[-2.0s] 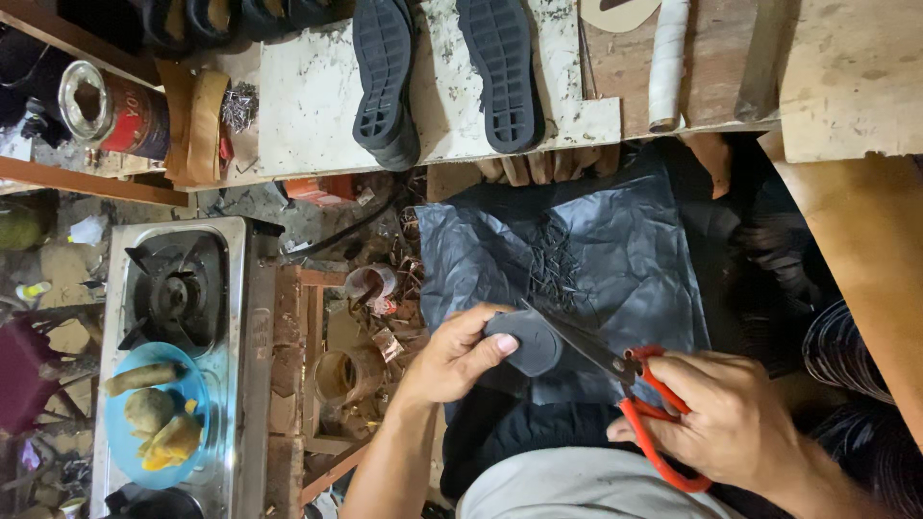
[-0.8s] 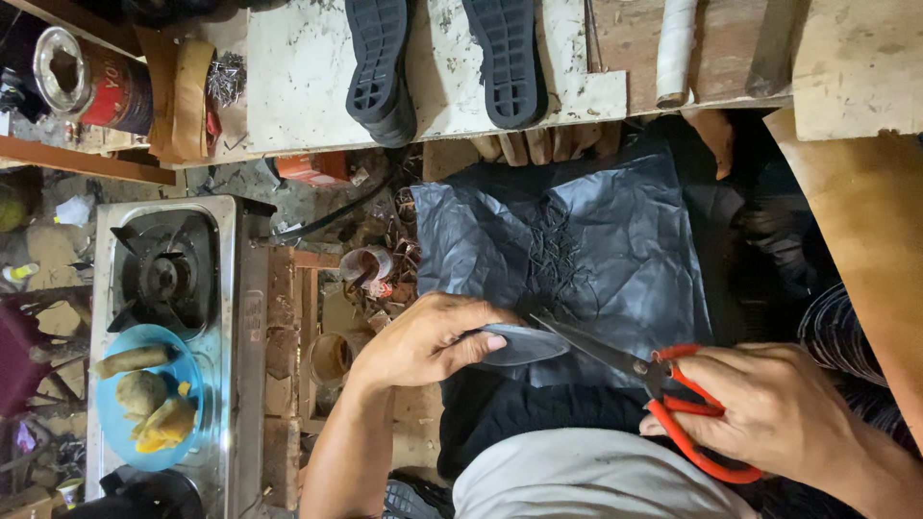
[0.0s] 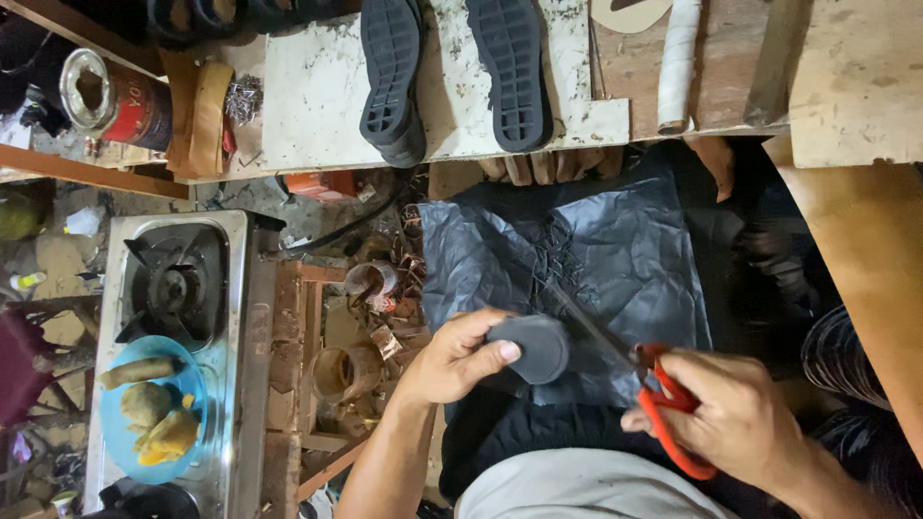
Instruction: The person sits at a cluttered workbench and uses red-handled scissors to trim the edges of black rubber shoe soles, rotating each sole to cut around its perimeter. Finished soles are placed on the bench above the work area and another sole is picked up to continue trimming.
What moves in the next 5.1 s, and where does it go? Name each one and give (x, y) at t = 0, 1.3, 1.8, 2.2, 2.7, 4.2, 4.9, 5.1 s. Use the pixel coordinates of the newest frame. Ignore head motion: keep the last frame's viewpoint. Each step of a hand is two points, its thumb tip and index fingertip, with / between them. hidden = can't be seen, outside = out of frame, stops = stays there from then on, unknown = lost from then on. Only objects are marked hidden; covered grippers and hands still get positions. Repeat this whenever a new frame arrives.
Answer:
red-handled scissors: (640, 372) (595, 359) (595, 370) (599, 379) (598, 385) (600, 386) (603, 380) (597, 379)
black rubber shoe sole: (529, 349) (475, 287) (473, 297) (469, 300) (466, 301) (476, 311) stops
left hand: (515, 351)/(529, 330) (486, 313)/(472, 273) (487, 322)/(471, 281) (482, 326)/(466, 287) (482, 331)/(464, 289) (498, 348)/(477, 296) (475, 324)/(478, 295) (497, 338)/(475, 289)
right hand: (624, 423)/(658, 382) (580, 413)/(607, 345) (575, 424)/(605, 366) (582, 431)/(608, 376) (584, 437)/(612, 383) (590, 438)/(609, 384) (597, 431)/(615, 392) (587, 426)/(611, 373)

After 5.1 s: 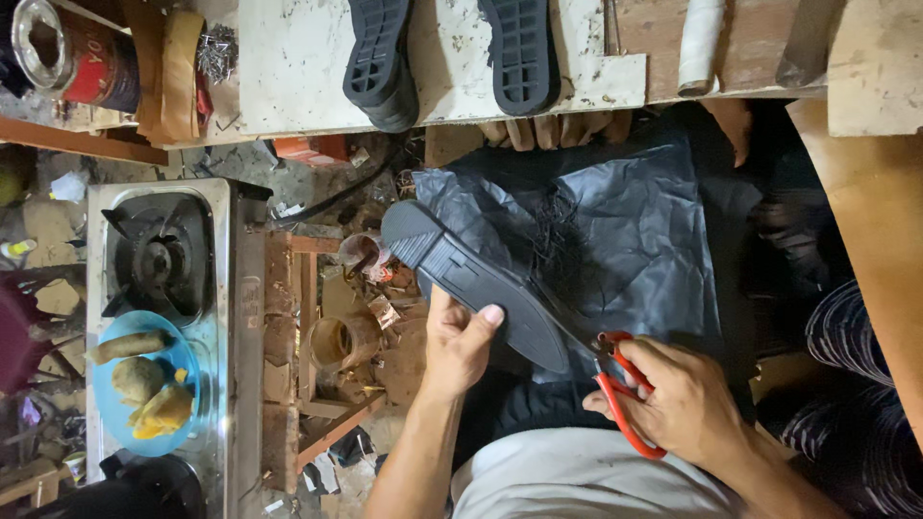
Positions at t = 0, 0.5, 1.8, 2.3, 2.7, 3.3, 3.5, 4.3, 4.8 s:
red-handled scissors: (598, 356) (595, 362) (585, 359) (600, 359) (603, 352) (609, 346) (614, 353) (657, 349) (597, 344)
black rubber shoe sole: (479, 285) (491, 294) (503, 319) (525, 326) (514, 300) (535, 325) (530, 331) (510, 313) (536, 314)
left hand: (496, 315)/(474, 263) (511, 329)/(496, 274) (498, 309)/(485, 268) (524, 327)/(518, 283) (470, 276)/(487, 242) (515, 333)/(528, 293) (515, 343)/(527, 305) (500, 334)/(499, 302) (506, 315)/(494, 289)
right hand: (587, 404)/(613, 351) (579, 409)/(610, 357) (574, 401)/(601, 363) (588, 399)/(601, 374) (589, 387)/(608, 363) (598, 414)/(627, 336) (611, 418)/(633, 344) (651, 405)/(674, 351) (576, 396)/(614, 337)

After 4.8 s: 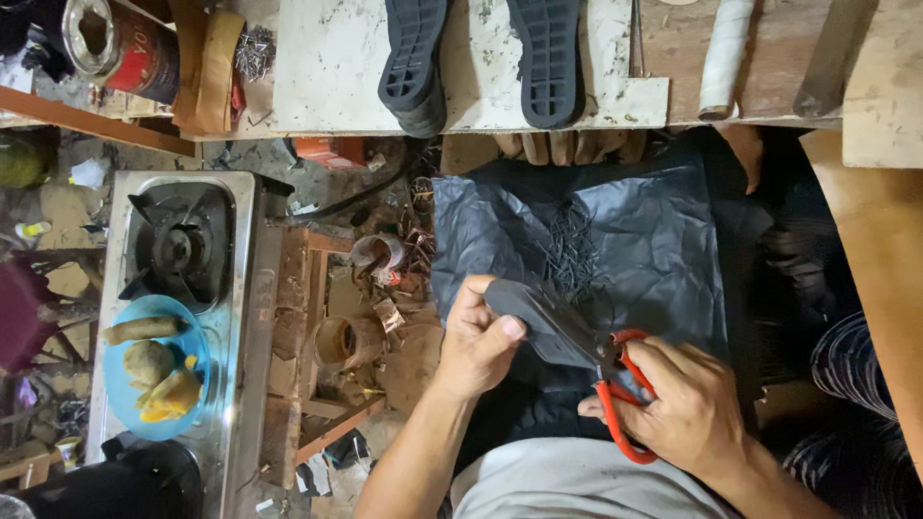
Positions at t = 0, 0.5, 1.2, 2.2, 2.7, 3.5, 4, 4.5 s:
red-handled scissors: (604, 358) (622, 361) (677, 357) (607, 370) (622, 378) (651, 348) (634, 346) (631, 362)
black rubber shoe sole: (545, 324) (551, 332) (501, 305) (472, 272) (476, 274) (527, 338) (503, 345) (503, 372)
left hand: (515, 323)/(505, 297) (520, 332)/(509, 302) (480, 287)/(458, 262) (515, 324)/(503, 273) (513, 343)/(501, 282) (489, 295)/(487, 293) (517, 329)/(509, 333) (503, 357)/(521, 365)
right hand: (581, 408)/(622, 352) (605, 415)/(638, 354) (660, 408)/(693, 363) (589, 423)/(621, 364) (612, 434)/(638, 379) (639, 389)/(652, 368) (618, 392)/(652, 350) (623, 413)/(660, 356)

